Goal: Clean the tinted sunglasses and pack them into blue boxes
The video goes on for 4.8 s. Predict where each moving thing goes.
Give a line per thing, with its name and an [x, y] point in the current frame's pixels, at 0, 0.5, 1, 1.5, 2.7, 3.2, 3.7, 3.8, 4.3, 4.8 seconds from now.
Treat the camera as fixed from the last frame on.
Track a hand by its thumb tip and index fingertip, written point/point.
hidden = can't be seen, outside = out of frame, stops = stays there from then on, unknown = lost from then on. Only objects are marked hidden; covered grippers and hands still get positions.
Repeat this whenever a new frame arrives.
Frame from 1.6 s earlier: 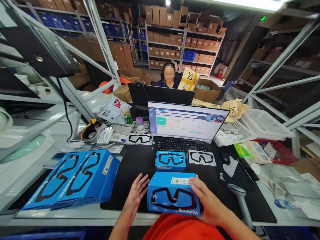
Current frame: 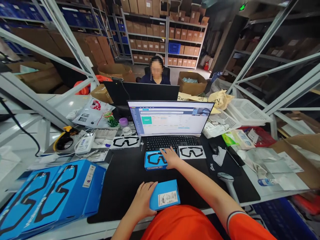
blue sunglasses box with white label: [164, 195] [164, 195] [157, 182] [151, 184] [162, 191] [153, 192] [141, 187] [140, 187] [139, 188] [138, 190]
blue sunglasses box: [157, 159] [187, 148] [196, 151] stops
left hand: [154, 214]/[158, 184] [153, 211]/[159, 183] [153, 196]/[146, 178] [153, 183]/[141, 176] [149, 191]/[145, 174] [131, 179]/[134, 178] [101, 191]/[104, 185] [98, 193]/[101, 188] [102, 192]/[106, 182] [105, 195]/[108, 183]
right hand: [167, 169]/[158, 149] [200, 155]/[191, 136] [195, 164]/[189, 153] [155, 199]/[159, 176] [174, 180]/[169, 184] [164, 181]/[157, 176] [162, 187]/[161, 193] [163, 188]/[162, 193] [148, 187]/[149, 186] [151, 191]/[149, 188]

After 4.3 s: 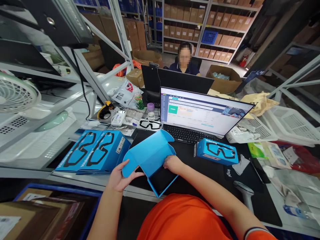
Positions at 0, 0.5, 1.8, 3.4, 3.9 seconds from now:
blue sunglasses box with white label: [158, 167] [158, 168] [162, 166] [168, 172] [162, 157]
black zippered glasses case: [162, 179] [162, 178] [203, 171] [215, 174] [215, 174]
black and white product tag: hidden hidden [168, 167] hidden [184, 161]
left hand: [131, 160]/[133, 153] [134, 163]/[136, 155] [136, 164]/[136, 155] [162, 179]/[154, 168] [150, 167]/[156, 163]
right hand: [164, 169]/[165, 169] [167, 173]/[165, 170] [208, 182]/[207, 164] [174, 171]/[174, 166] [195, 190]/[190, 166]

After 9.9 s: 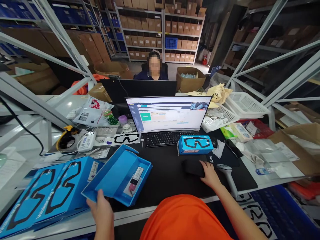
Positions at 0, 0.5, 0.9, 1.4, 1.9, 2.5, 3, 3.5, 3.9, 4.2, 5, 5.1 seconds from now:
blue sunglasses box with white label: hidden [127, 175] [144, 184] [141, 177] [147, 174] stops
black zippered glasses case: [194, 167] [194, 168] [193, 168] [194, 168] [194, 169] [186, 174] [180, 171] [177, 168] [181, 167] [187, 171] [178, 172] [178, 173]
right hand: [204, 177]/[199, 161] [203, 176]/[200, 161] [203, 176]/[200, 161] [203, 176]/[200, 161] [202, 175]/[200, 162] [191, 186]/[194, 167] [190, 187]/[185, 183] [186, 188]/[193, 198] [192, 169]/[197, 181] [192, 154]/[196, 164] [186, 175]/[184, 164] [185, 176]/[186, 163]

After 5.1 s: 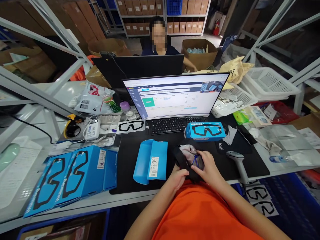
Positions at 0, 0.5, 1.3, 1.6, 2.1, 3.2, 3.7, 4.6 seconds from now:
grey drawstring pouch: [191, 155] [191, 156] [202, 155] [209, 156] [209, 156] [208, 156] [208, 156] [208, 159]
spare lens in translucent sleeve: hidden hidden [186, 154] [186, 154] [186, 154] hidden [211, 146] [214, 151]
left hand: [189, 173]/[188, 154] [190, 173]/[191, 155] [184, 158]/[186, 157] [180, 157]/[182, 157] unknown
right hand: [194, 165]/[195, 152] [198, 168]/[196, 156] [193, 159]/[198, 151] [205, 155]/[207, 151] [208, 160]/[211, 153] unknown

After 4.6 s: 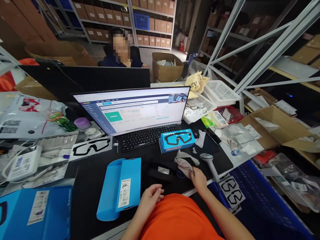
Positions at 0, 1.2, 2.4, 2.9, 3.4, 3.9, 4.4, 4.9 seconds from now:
grey drawstring pouch: [185, 167] [157, 202] [156, 201] [146, 211] [151, 215] [152, 210] [154, 209] [156, 195]
left hand: [164, 187]/[162, 187] [163, 218]/[154, 188] [161, 200]/[154, 181] [149, 207]/[146, 194] [149, 212]/[146, 200] [148, 210]/[148, 197] [151, 209]/[153, 199] [144, 205]/[138, 178]
right hand: [192, 172]/[191, 168] [172, 197]/[164, 201] [167, 218]/[164, 226] [164, 206]/[155, 205] [171, 233]/[169, 234] [168, 201]/[159, 203] [170, 197]/[157, 202] [168, 189]/[163, 192]

